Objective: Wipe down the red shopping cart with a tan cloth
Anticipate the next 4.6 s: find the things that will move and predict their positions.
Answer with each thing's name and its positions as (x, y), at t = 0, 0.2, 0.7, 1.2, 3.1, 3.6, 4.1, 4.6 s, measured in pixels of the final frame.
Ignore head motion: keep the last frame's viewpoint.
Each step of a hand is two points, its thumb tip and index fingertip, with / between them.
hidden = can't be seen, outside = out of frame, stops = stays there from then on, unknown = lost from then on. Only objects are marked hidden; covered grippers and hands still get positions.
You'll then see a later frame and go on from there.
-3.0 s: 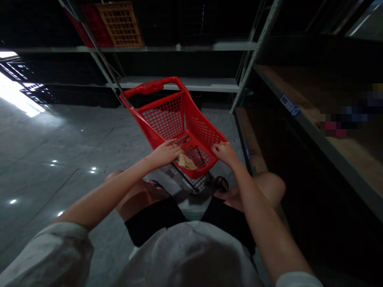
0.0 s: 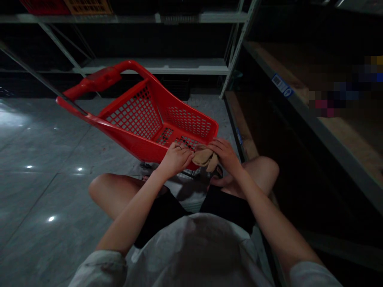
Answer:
red shopping cart: (150, 122) (147, 123) (144, 118) (139, 116) (155, 114) (156, 116) (163, 117) (162, 118)
tan cloth: (206, 159) (201, 159) (183, 161) (201, 142) (189, 165) (206, 149) (225, 147) (210, 136)
left hand: (192, 155)/(190, 157) (188, 157)/(185, 160) (179, 152)/(176, 156) (177, 151)/(173, 158) (173, 145)/(168, 155) (185, 143)/(181, 152) (197, 144)/(196, 140) (176, 132)/(166, 133)
right hand: (212, 151)/(205, 148) (205, 149)/(200, 148) (188, 160)/(183, 157) (206, 140)/(201, 138) (189, 163)/(192, 153) (205, 147)/(208, 144) (217, 149)/(225, 147) (207, 141)/(211, 136)

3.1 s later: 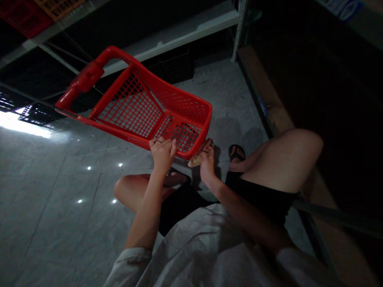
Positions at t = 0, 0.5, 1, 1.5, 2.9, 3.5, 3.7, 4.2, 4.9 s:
red shopping cart: (147, 110) (148, 112) (156, 112) (156, 112) (161, 110) (161, 115) (162, 112) (165, 110) (159, 109)
tan cloth: (199, 156) (217, 134) (238, 129) (217, 121) (159, 147) (182, 134) (168, 142) (178, 149) (159, 142)
left hand: (175, 140)/(174, 151) (188, 135)/(186, 145) (201, 134)/(201, 128) (175, 124)/(166, 127) (144, 134)/(146, 135) (149, 133)/(150, 136) (149, 132)/(150, 136) (157, 126)/(154, 131) (121, 149)/(124, 149)
right hand: (200, 153)/(201, 142) (215, 132)/(219, 127) (230, 134)/(240, 129) (215, 126)/(219, 119) (161, 151)/(156, 141) (180, 139)/(178, 129) (162, 153)/(157, 147) (171, 155)/(166, 153) (157, 156)/(145, 151)

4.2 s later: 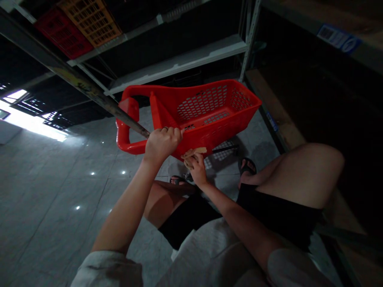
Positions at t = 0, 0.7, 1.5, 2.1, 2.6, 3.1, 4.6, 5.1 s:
red shopping cart: (189, 118) (188, 116) (184, 121) (182, 123) (181, 125) (178, 127) (181, 121) (184, 120)
tan cloth: (193, 155) (179, 146) (182, 156) (178, 147) (225, 118) (190, 133) (190, 159) (192, 157)
left hand: (181, 131)/(175, 136) (153, 149)/(154, 149) (152, 139)/(152, 141) (156, 140)/(156, 139) (155, 141)/(155, 141) (152, 145)/(151, 145) (162, 138)/(159, 137) (161, 138)/(158, 138)
right hand: (186, 161)/(182, 159) (176, 160)/(166, 155) (178, 167)/(173, 165) (176, 161)/(165, 157) (220, 129)/(213, 123) (197, 138)/(186, 127) (187, 164)/(182, 163) (187, 161)/(184, 163)

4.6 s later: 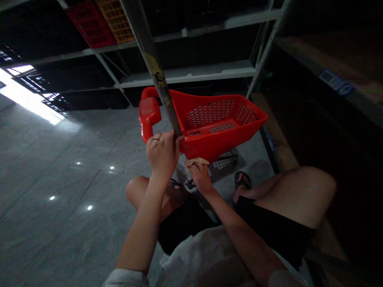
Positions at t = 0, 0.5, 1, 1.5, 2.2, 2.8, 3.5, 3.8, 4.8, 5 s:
tan cloth: (197, 163) (199, 161) (202, 133) (192, 136) (227, 135) (230, 151) (218, 151) (213, 148) (187, 130) (199, 126)
left hand: (180, 137)/(176, 136) (179, 137)/(175, 136) (177, 139)/(174, 137) (171, 139)/(169, 135) (213, 137)/(211, 134) (212, 139)/(212, 137) (211, 141)/(214, 134) (211, 148)/(219, 139) (177, 138)/(177, 134) (188, 138)/(190, 133)
right hand: (193, 167)/(188, 165) (194, 164)/(190, 165) (211, 141)/(204, 133) (198, 143)/(191, 138) (233, 139)/(227, 130) (234, 150)/(234, 146) (216, 153)/(215, 145) unknown

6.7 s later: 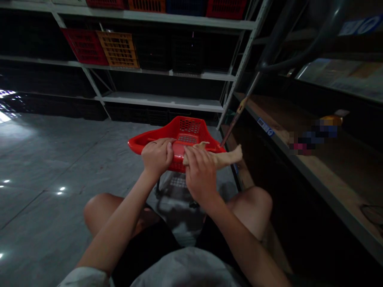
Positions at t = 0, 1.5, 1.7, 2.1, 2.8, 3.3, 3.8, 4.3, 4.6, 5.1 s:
red shopping cart: (183, 145) (188, 146) (186, 145) (186, 146) (196, 148) (196, 147) (182, 147) (167, 148) (168, 148) (178, 145)
tan cloth: (218, 157) (222, 145) (204, 142) (207, 143) (239, 143) (204, 159) (224, 140) (223, 135) (211, 147) (194, 148)
left hand: (170, 144)/(174, 141) (184, 160)/(189, 152) (166, 153)/(166, 159) (166, 157)/(171, 161) (173, 163)/(183, 165) (171, 158)/(180, 169) (191, 153)/(200, 151) (186, 149)/(182, 158) (188, 150)/(185, 156) (165, 154)/(159, 162)
right hand: (192, 164)/(185, 147) (223, 149)/(215, 149) (200, 151)/(195, 145) (209, 155)/(201, 147) (236, 151)/(230, 143) (196, 176)/(186, 163) (229, 147)/(220, 143) (226, 143)/(219, 140) (202, 157)/(198, 147) (186, 157)/(183, 149)

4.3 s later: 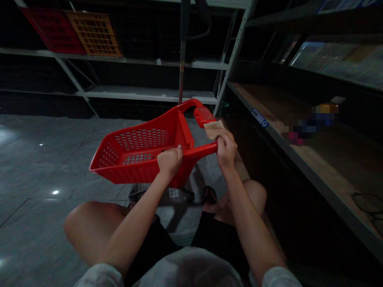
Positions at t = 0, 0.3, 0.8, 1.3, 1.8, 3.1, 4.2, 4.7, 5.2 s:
red shopping cart: (156, 147) (157, 147) (168, 143) (168, 141) (171, 141) (176, 136) (178, 141) (179, 145) (184, 135)
tan cloth: (215, 130) (202, 143) (185, 146) (221, 124) (203, 159) (181, 159) hidden (223, 129) hidden
left hand: (177, 147)/(174, 156) (179, 148)/(177, 154) (154, 154)/(149, 162) (159, 154)/(155, 161) (159, 155)/(155, 162) (162, 169)/(157, 176) (161, 177)/(156, 185) (169, 184)/(166, 191) (184, 164)/(185, 160)
right hand: (219, 139)/(211, 135) (194, 155)/(189, 144) (177, 155)/(173, 147) (222, 133)/(217, 122) (203, 160)/(210, 151) (177, 168)/(186, 154) unknown

